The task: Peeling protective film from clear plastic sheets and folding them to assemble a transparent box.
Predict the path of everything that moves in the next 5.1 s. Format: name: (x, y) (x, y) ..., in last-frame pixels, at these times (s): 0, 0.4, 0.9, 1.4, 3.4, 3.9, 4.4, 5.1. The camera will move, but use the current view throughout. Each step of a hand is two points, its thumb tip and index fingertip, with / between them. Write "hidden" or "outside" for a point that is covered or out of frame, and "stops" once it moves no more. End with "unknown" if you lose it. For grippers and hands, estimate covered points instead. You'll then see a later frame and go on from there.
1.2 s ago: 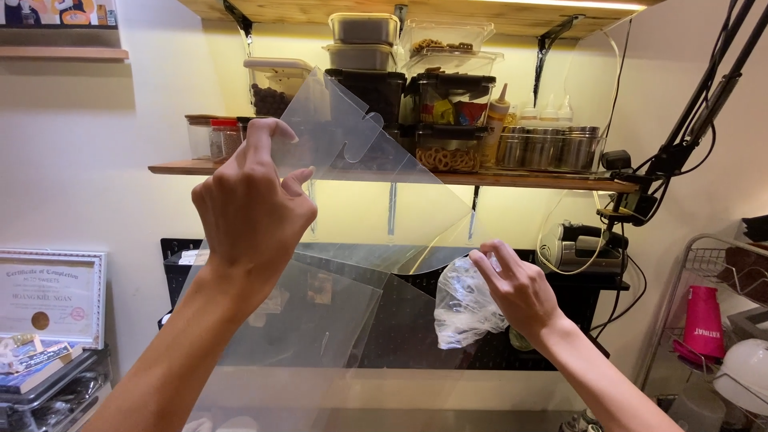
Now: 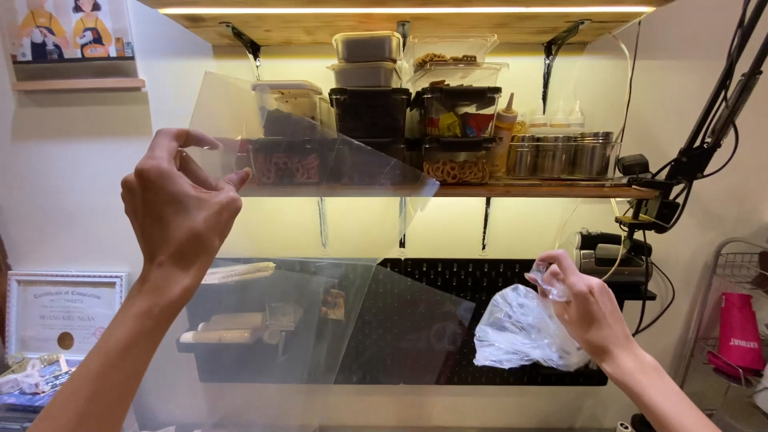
clear plastic box sheet: (310, 270) (327, 243) (346, 272) (348, 261) (322, 222) (328, 364) outside outside
crumpled protective film: (523, 329) (454, 369) (434, 269) (443, 250) hidden outside outside outside
left hand: (241, 178)/(214, 150) (235, 161)/(219, 116) (293, 195)/(262, 167) (285, 186)/(252, 152) (214, 35)/(147, 57) (162, 189)/(175, 203) unknown
right hand: (555, 295)/(539, 271) (465, 343)/(471, 342) (461, 230)/(481, 214) (487, 210)/(490, 188) unknown

